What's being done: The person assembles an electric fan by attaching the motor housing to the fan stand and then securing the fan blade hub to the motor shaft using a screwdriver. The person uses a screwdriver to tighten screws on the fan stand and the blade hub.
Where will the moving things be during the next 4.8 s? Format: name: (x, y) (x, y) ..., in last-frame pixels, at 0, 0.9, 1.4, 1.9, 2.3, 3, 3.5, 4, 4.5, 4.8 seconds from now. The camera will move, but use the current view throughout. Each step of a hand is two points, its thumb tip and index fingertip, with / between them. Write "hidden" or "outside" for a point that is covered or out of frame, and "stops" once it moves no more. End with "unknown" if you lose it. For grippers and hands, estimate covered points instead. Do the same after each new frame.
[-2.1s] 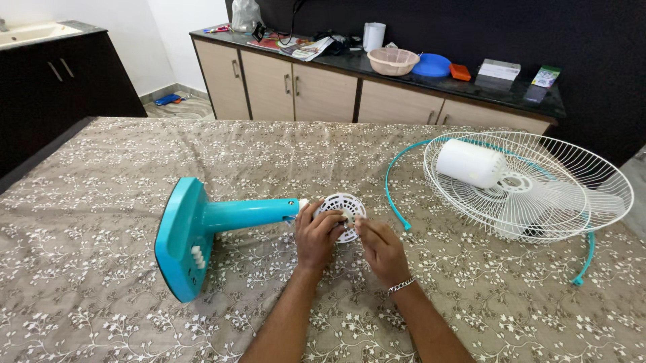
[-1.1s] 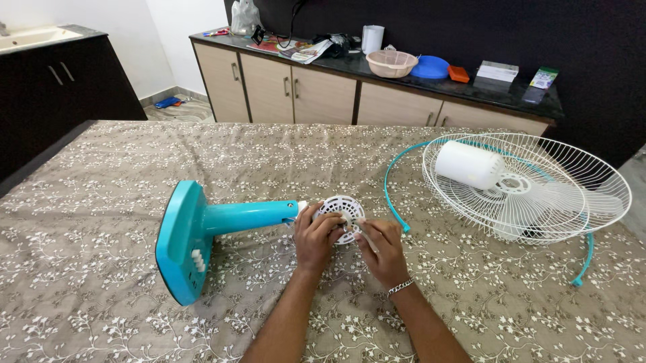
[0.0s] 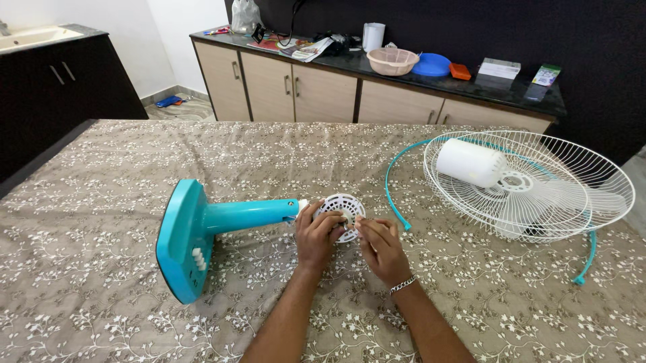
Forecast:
green-handled screwdriver: (357, 225) (358, 229) (357, 226) (356, 225) (362, 226) (376, 229) (384, 230) (386, 231) (401, 220) (429, 230)
left hand: (346, 227)/(340, 219) (346, 228)/(341, 219) (347, 227)/(341, 218) (347, 226)/(341, 219) (347, 227)/(341, 219) (344, 229)/(340, 219) (341, 250)/(314, 197) (341, 250)/(318, 196) stops
right hand: (361, 237)/(356, 224) (358, 237)/(358, 223) (358, 236)/(359, 225) (356, 235)/(353, 224) (361, 231)/(365, 216) (357, 229)/(368, 230) (359, 229)/(377, 231) (365, 228)/(380, 235) (386, 212)/(383, 223) (412, 238)/(419, 239)

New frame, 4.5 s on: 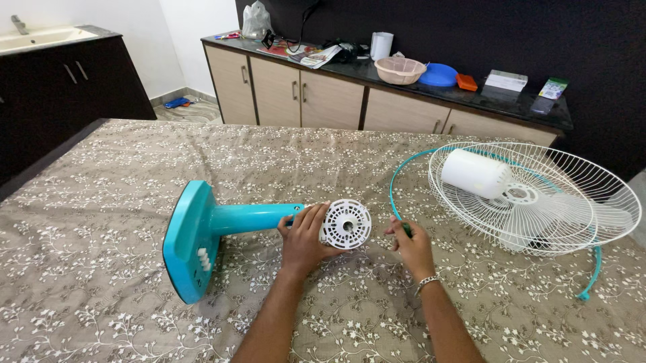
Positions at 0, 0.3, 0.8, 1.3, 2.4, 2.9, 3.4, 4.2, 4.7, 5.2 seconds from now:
green-handled screwdriver: (406, 229) (434, 240) (419, 246) (420, 239) (367, 242) (365, 241) (371, 241) (377, 244) (374, 246) (364, 248)
right hand: (391, 220)/(388, 232) (417, 248)/(424, 248) (412, 249)/(419, 250) (413, 238)/(415, 241) (354, 241)/(351, 242) (351, 239)/(352, 244) (357, 237)/(358, 237) (368, 247)/(375, 237) (362, 248)/(371, 237) (357, 251)/(364, 241)

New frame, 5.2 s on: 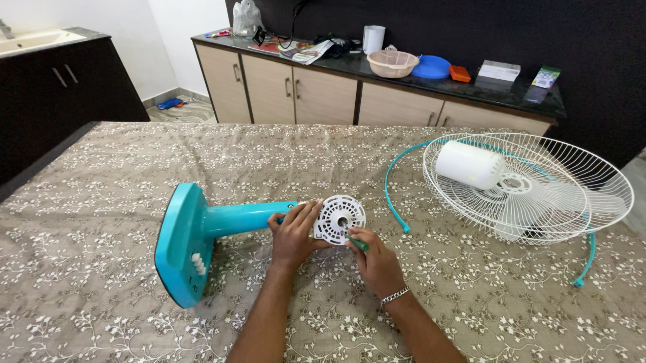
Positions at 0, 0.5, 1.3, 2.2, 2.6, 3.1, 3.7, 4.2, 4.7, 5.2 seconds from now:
green-handled screwdriver: (358, 244) (351, 242) (350, 240) hidden hidden hidden (343, 243) (355, 240) (360, 237) (365, 234)
right hand: (351, 247)/(358, 237) (350, 254)/(346, 238) (348, 250)/(348, 231) (345, 254)/(342, 234) (347, 252)/(343, 239) (346, 254)/(341, 241) (345, 256)/(338, 244) (357, 252)/(350, 234) (347, 257)/(344, 243) (357, 238)/(362, 229)

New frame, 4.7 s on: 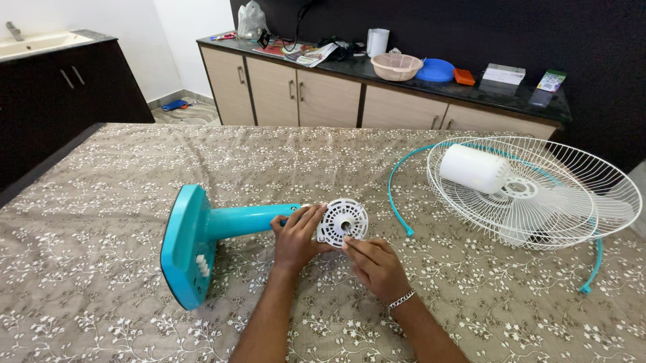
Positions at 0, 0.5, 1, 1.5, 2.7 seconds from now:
green-handled screwdriver: (362, 240) (367, 237) (355, 236) (354, 234) (420, 235)
left hand: (336, 249)/(322, 207) (335, 250)/(321, 206) (336, 251)/(321, 206) (350, 253)/(322, 203) (351, 254)/(323, 204)
right hand: (350, 261)/(346, 247) (359, 241)/(364, 232) (349, 235)/(345, 225) (353, 235)/(346, 225) (409, 245)/(413, 241)

